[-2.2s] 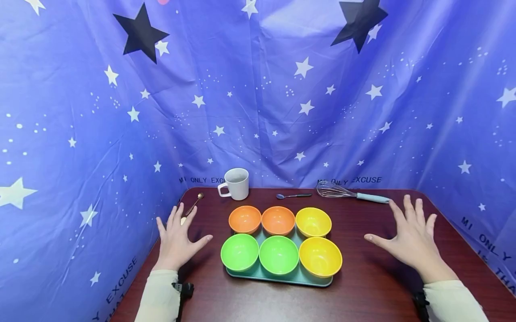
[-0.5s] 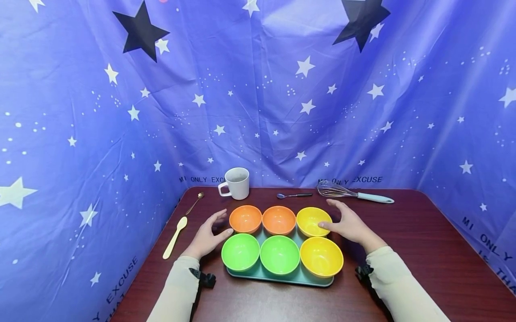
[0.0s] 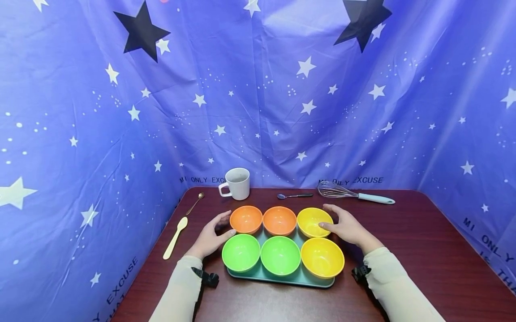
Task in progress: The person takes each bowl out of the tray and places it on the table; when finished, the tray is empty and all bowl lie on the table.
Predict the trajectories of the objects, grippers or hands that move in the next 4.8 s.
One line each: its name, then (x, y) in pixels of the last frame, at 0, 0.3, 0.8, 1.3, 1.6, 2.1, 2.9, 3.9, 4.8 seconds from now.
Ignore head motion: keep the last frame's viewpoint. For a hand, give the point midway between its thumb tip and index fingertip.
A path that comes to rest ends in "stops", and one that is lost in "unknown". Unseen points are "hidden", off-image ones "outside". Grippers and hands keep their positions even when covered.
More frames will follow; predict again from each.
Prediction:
yellow bowl: (314, 223) (314, 223) (315, 224) (316, 222) (320, 219) (333, 217) (345, 221) stops
right hand: (326, 215) (327, 215) (329, 217) (332, 215) (336, 213) (349, 211) (361, 216) (361, 215) (345, 198)

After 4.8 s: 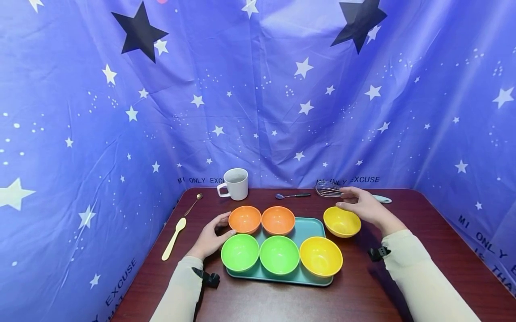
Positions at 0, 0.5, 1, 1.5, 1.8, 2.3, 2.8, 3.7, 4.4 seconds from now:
orange bowl: (278, 221) (278, 221) (278, 221) (278, 221) (278, 221) (278, 221) (279, 220) (283, 207) (302, 207)
right hand: (342, 198) (314, 195) (294, 201) (280, 213) (274, 217) (271, 221) (272, 222) (278, 209) (299, 206)

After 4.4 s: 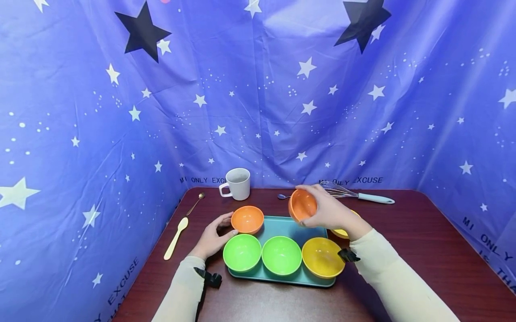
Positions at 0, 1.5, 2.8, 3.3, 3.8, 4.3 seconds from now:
orange bowl: (305, 207) (371, 205) (388, 222) (386, 225) stops
right hand: (301, 207) (369, 202) (387, 217) (385, 222) stops

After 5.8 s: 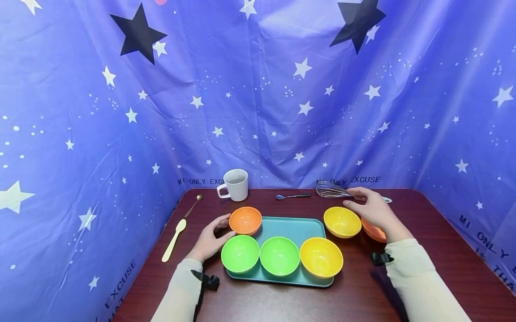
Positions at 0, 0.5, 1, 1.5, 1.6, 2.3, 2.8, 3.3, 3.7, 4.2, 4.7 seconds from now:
left hand: (236, 224) (234, 224) (231, 227) (225, 235) (225, 237) (225, 247) (230, 253) stops
right hand: (350, 197) (328, 191) (306, 190) (292, 192) (290, 193) (275, 199) (268, 202) (264, 203) (262, 205) (260, 208) (258, 213)

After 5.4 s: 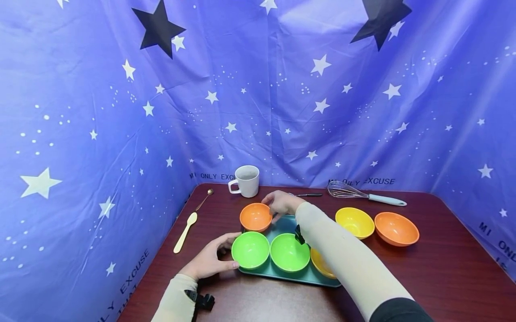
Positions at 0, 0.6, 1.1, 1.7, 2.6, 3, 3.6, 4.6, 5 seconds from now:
orange bowl: (256, 217) (263, 205) (274, 201) (292, 199) (333, 205) (359, 211) (391, 217) (451, 229) (451, 233)
right hand: (270, 211) (276, 200) (288, 195) (306, 193) (350, 200) (378, 208) (411, 217) (477, 235) unknown

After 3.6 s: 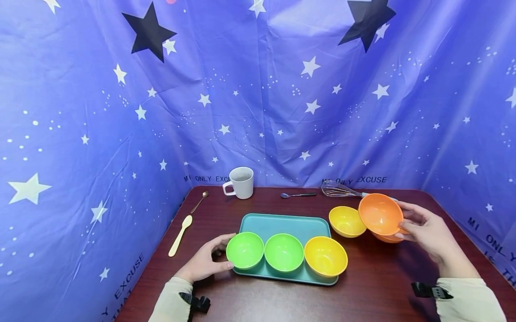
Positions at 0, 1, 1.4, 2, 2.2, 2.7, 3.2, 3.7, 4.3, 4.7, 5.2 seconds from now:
orange bowl: (381, 215) (439, 224) (439, 229) (438, 237) stops
right hand: (400, 213) (464, 230) unknown

